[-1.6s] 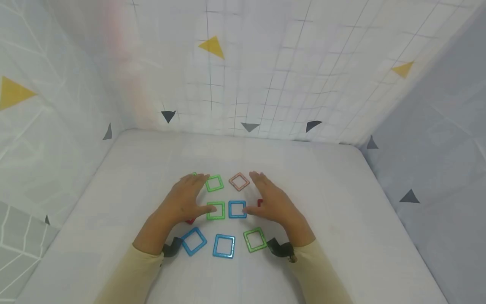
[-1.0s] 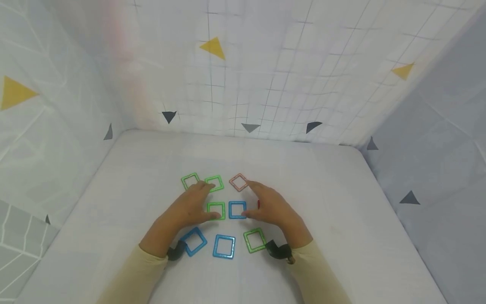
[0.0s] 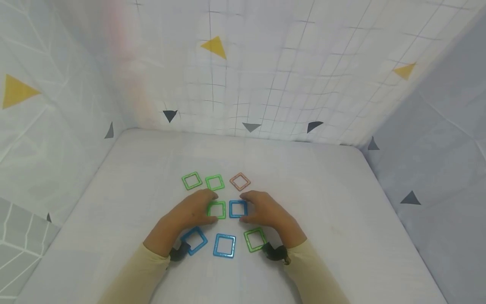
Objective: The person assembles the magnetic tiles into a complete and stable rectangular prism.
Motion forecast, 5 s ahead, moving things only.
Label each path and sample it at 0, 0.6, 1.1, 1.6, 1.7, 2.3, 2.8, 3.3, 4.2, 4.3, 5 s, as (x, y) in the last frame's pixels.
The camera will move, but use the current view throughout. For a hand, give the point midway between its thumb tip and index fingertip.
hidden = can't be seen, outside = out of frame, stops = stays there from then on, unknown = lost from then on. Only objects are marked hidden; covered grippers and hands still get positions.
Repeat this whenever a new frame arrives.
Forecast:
red square magnetic tile: (195, 214) (195, 214) (195, 214) (195, 214) (195, 214) (195, 214) (192, 211) (192, 211) (195, 206) (197, 204) (199, 199)
left hand: (223, 209) (222, 209) (223, 209) (224, 209) (224, 209) (206, 203) (199, 210) (199, 212) (202, 207) (203, 205) (207, 199)

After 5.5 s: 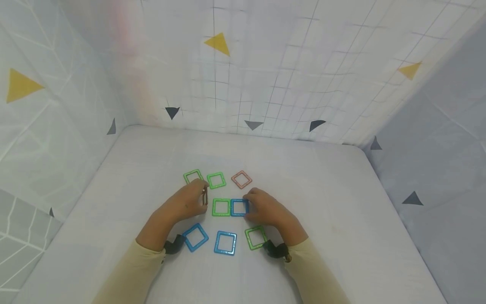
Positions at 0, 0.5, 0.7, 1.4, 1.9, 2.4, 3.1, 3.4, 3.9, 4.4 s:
blue square magnetic tile: (226, 242) (226, 242) (226, 242) (226, 242) (226, 242) (226, 242) (226, 240) (228, 239) (224, 227) (221, 216)
right hand: (248, 208) (248, 208) (248, 208) (248, 208) (247, 205) (241, 218) (232, 234) (233, 232) (230, 221) (229, 214)

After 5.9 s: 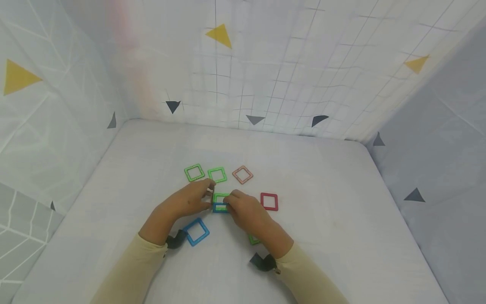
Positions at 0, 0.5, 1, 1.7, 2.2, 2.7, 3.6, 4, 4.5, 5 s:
green square magnetic tile: (254, 239) (254, 239) (254, 239) (254, 239) (258, 234) (254, 229) (243, 211) stops
right hand: (230, 206) (229, 207) (235, 206) (252, 220) (259, 226) (257, 222) (251, 207) (250, 207) stops

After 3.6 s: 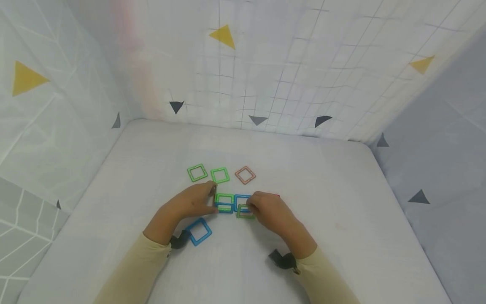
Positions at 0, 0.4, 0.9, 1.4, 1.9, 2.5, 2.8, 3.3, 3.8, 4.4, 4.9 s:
blue square magnetic tile: (243, 203) (243, 203) (243, 203) (243, 203) (243, 203) (243, 203) (243, 202) (244, 204) (243, 207) (240, 211) (240, 213)
green square magnetic tile: (245, 211) (244, 209) (243, 209) (243, 208) (244, 208) (244, 208) (244, 208) (244, 210) (241, 213) (236, 217) (235, 218)
right hand: (254, 208) (252, 207) (252, 207) (250, 207) (251, 207) (257, 197) (256, 198) (255, 201) (253, 205) (249, 211) (275, 194)

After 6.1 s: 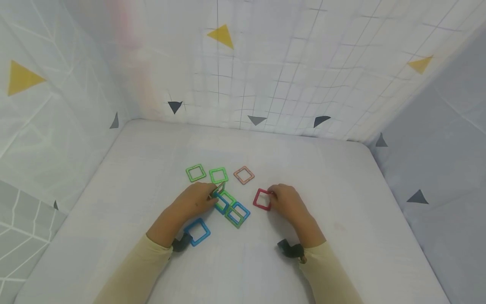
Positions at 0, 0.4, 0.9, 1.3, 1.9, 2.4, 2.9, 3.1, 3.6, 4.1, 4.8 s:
red square magnetic tile: (264, 199) (252, 201) (247, 201) (245, 200) (241, 198) (236, 195) stops
right hand: (272, 196) (261, 200) (256, 200) (254, 199) (249, 198) (243, 196) (240, 195) (245, 194) (254, 177) (253, 178) (262, 180)

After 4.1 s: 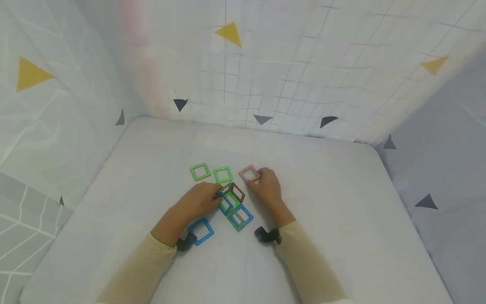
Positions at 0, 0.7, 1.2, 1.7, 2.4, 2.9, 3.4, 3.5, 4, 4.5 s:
pink square magnetic tile: (249, 174) (255, 181) (256, 194) (256, 202) (252, 208) stops
right hand: (257, 178) (267, 180) (266, 193) (265, 203) (261, 209) (258, 209) (257, 209) (257, 209) (262, 194) (238, 187)

